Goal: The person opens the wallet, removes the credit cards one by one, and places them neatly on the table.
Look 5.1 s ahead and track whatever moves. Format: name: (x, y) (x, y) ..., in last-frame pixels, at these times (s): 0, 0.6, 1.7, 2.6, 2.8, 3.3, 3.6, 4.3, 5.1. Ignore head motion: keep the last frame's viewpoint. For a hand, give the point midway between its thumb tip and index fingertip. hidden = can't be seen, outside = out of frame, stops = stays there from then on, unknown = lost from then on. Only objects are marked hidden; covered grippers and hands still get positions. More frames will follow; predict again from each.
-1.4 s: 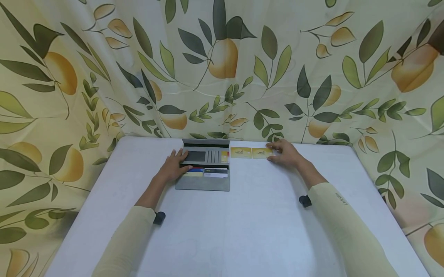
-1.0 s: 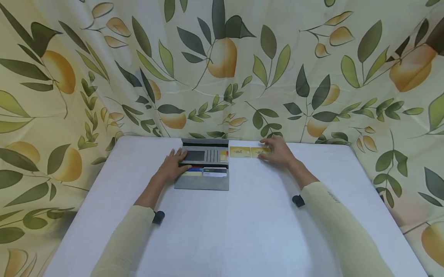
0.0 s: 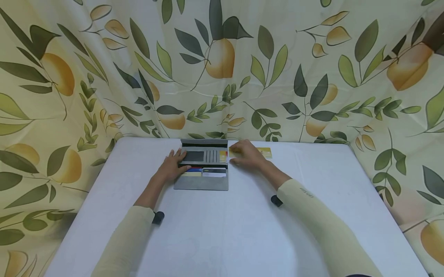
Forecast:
yellow card: (223, 156) (223, 156) (224, 156) (227, 156) (231, 155) (245, 153) (253, 153) (264, 151) (280, 153)
right hand: (238, 155) (230, 157) (232, 156) (239, 156) (244, 156) (259, 153) (267, 153) (280, 151) (295, 153)

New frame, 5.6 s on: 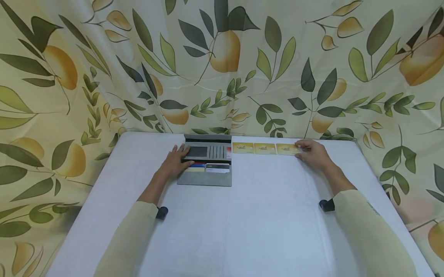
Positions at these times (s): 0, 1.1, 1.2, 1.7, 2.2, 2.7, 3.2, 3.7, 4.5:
right hand: (303, 150) (300, 149) (300, 149) (300, 149) (299, 149) (299, 149) (297, 148) (285, 146) (261, 147)

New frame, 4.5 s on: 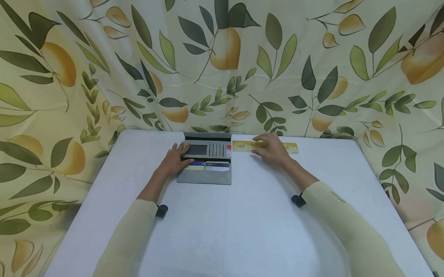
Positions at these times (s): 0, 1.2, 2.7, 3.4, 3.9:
right hand: (261, 145) (236, 151) (238, 150) stops

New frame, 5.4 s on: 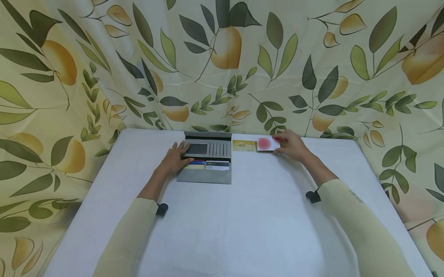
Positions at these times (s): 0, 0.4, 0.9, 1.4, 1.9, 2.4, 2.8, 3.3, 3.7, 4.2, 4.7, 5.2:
white card with red circle: (268, 144) (285, 144) (295, 145) (304, 147) (309, 148) stops
right hand: (281, 144) (297, 145) (307, 146) (316, 148) (322, 149) (323, 149) (322, 149) (321, 149) (321, 148) (321, 148) (320, 147) (319, 143)

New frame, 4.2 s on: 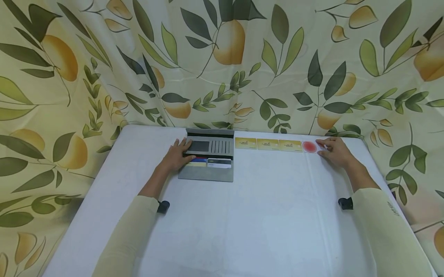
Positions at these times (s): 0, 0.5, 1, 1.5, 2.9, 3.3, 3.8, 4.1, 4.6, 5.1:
right hand: (326, 147) (325, 146) (324, 142) (308, 141) (262, 154) (251, 158) (240, 163) (233, 167) stops

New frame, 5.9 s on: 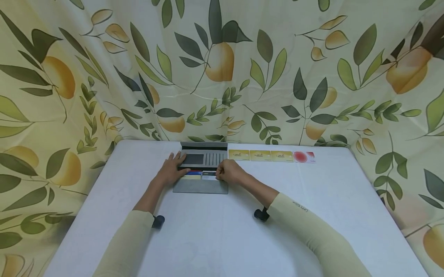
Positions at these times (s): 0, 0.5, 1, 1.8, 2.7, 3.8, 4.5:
pale lavender card: (211, 178) (211, 177) (212, 175) (215, 171) (221, 169) (239, 167) (240, 167)
right hand: (225, 178) (225, 176) (226, 173) (228, 164) (230, 171) (248, 169) (249, 167)

